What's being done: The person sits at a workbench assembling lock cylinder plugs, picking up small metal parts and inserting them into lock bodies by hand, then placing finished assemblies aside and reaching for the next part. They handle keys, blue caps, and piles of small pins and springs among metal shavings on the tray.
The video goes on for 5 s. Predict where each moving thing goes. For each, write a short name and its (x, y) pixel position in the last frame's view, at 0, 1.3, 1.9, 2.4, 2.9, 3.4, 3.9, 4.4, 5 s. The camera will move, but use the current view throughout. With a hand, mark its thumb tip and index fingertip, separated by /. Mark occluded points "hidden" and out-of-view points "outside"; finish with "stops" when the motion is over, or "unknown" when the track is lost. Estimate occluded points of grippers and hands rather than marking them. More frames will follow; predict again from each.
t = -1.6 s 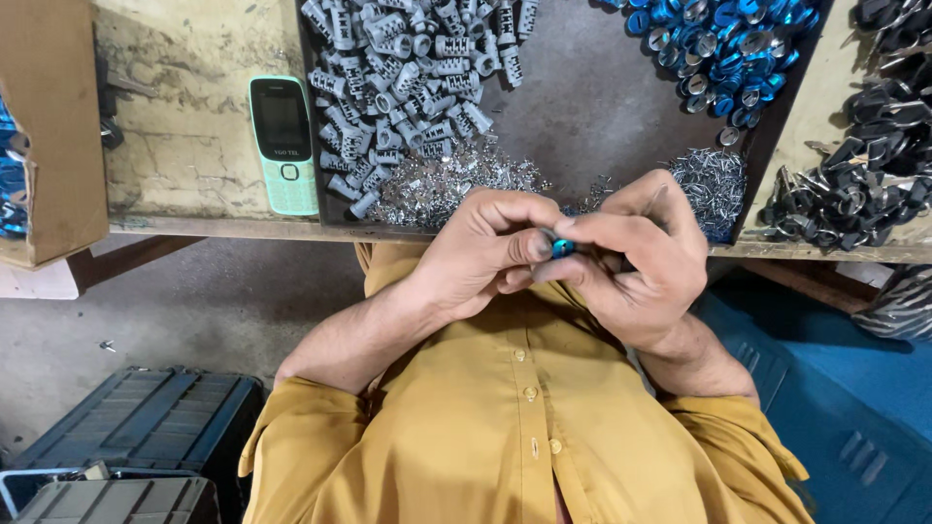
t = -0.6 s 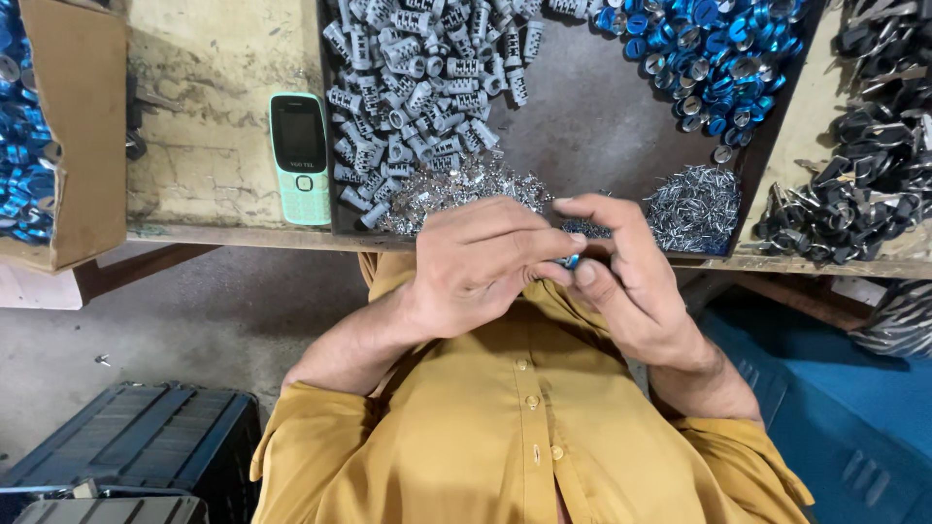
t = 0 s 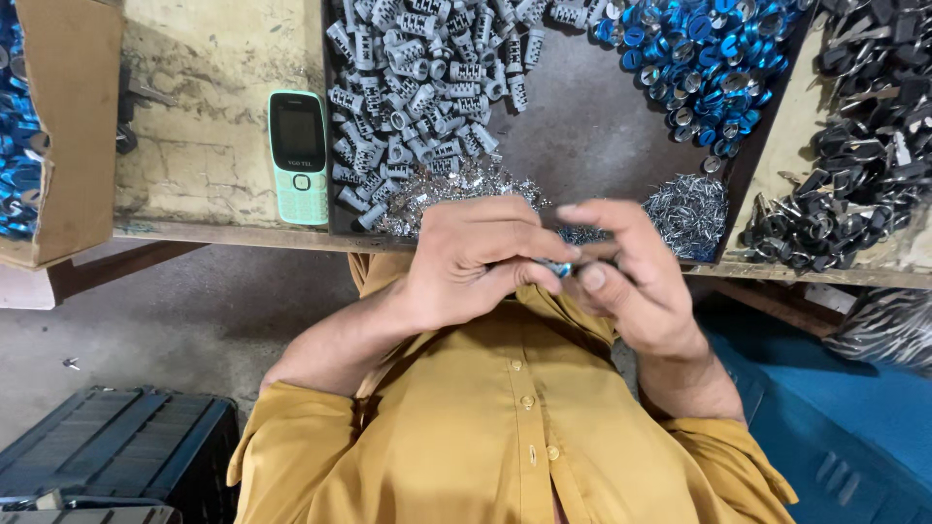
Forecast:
small metal lock shutter piece: hidden hidden (470, 199) (536, 308) (540, 261) (536, 255) (538, 253) (538, 248) (563, 255)
left hand: (553, 270)/(565, 248) (474, 196)/(464, 173) (462, 216)/(456, 201) (531, 304)/(530, 298) (534, 262)/(524, 258) (528, 256)/(517, 251) (529, 257)/(519, 253) (529, 254)/(519, 250) (550, 257)/(540, 252)
right hand: (591, 273)/(574, 216) (525, 217)/(510, 182) (523, 201)/(508, 186) (536, 298)/(546, 294) (619, 231)/(627, 211) (617, 215)/(622, 203) (614, 219)/(616, 206) (618, 212)/(622, 198) (608, 237)/(613, 231)

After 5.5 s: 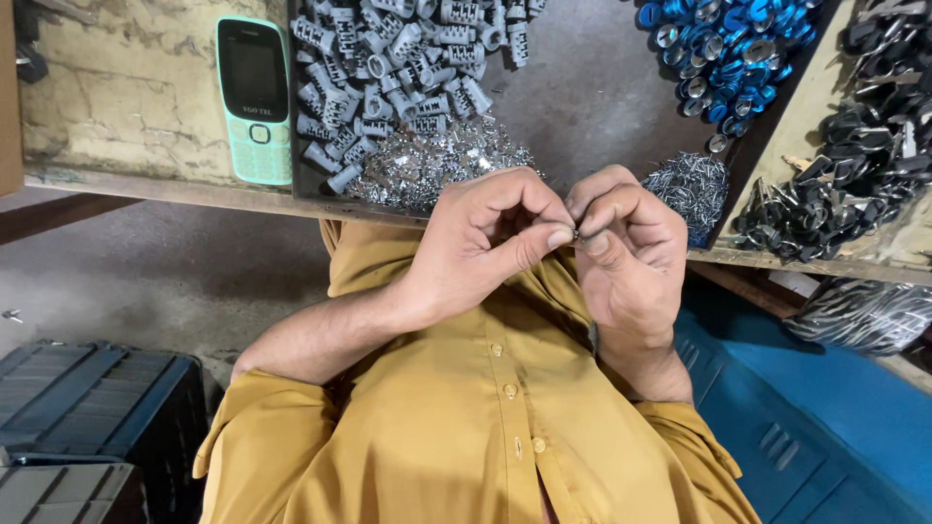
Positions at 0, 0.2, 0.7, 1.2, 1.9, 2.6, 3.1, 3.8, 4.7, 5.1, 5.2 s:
small metal lock shutter piece: (574, 231) (576, 230) (580, 226) (573, 218) (565, 215) (573, 221) (578, 220) (560, 208) (574, 231) (575, 224) (577, 223)
left hand: (564, 231)/(552, 228) (565, 233)/(555, 224) (570, 232)/(559, 221) (558, 219)/(553, 217) (553, 218)/(542, 225) (558, 222)/(551, 221) (567, 222)/(557, 222) (553, 211)/(543, 213) (565, 219)/(563, 225) stops
right hand: (592, 241)/(589, 237) (595, 240)/(591, 229) (594, 236)/(594, 227) (586, 231)/(587, 214) (562, 213)/(583, 215) (589, 230)/(589, 223) (590, 227)/(594, 220) (675, 223)/(684, 203) (573, 231)/(600, 231) (574, 226)/(598, 228) (573, 223)/(596, 226)

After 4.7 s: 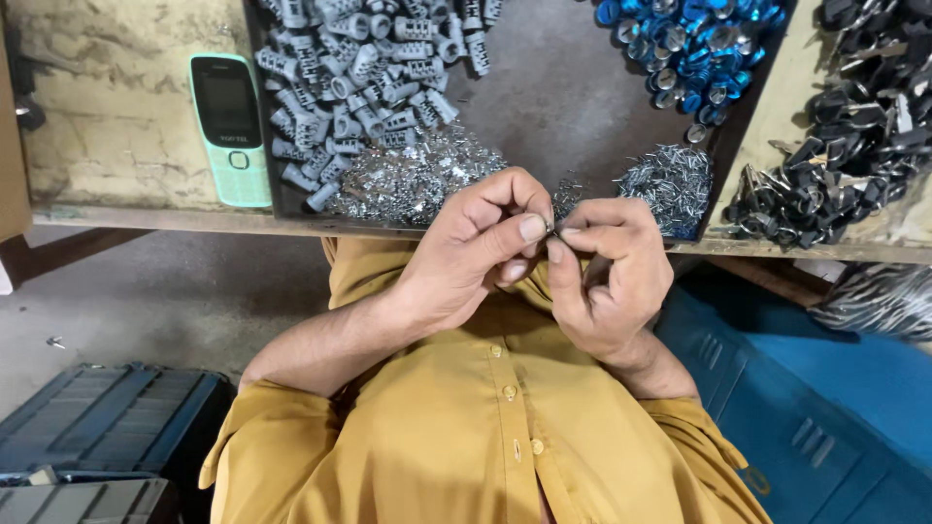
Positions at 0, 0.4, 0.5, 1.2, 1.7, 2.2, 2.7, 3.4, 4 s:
small metal lock shutter piece: (552, 231) (551, 225) (553, 224) (513, 206) (502, 196) (524, 222) (525, 232) (520, 228) hidden
gray slotted lock plug: hidden hidden hidden hidden (532, 153) (543, 222) (532, 233) (527, 230) (532, 214)
left hand: (541, 221)/(540, 226) (539, 218)/(538, 222) (538, 218)/(537, 222) (507, 212)/(498, 213) (492, 202)/(486, 204) (513, 223)/(506, 225) (521, 238)/(496, 236) (517, 235)/(491, 230) (520, 235)/(524, 220)
right hand: (552, 232)/(578, 230) (552, 227)/(574, 227) (550, 224)/(571, 225) (571, 123)/(590, 102) (535, 157)/(523, 118) (537, 214)/(548, 195) (541, 218)/(539, 208) (542, 220)/(533, 208) (531, 210)/(551, 201)

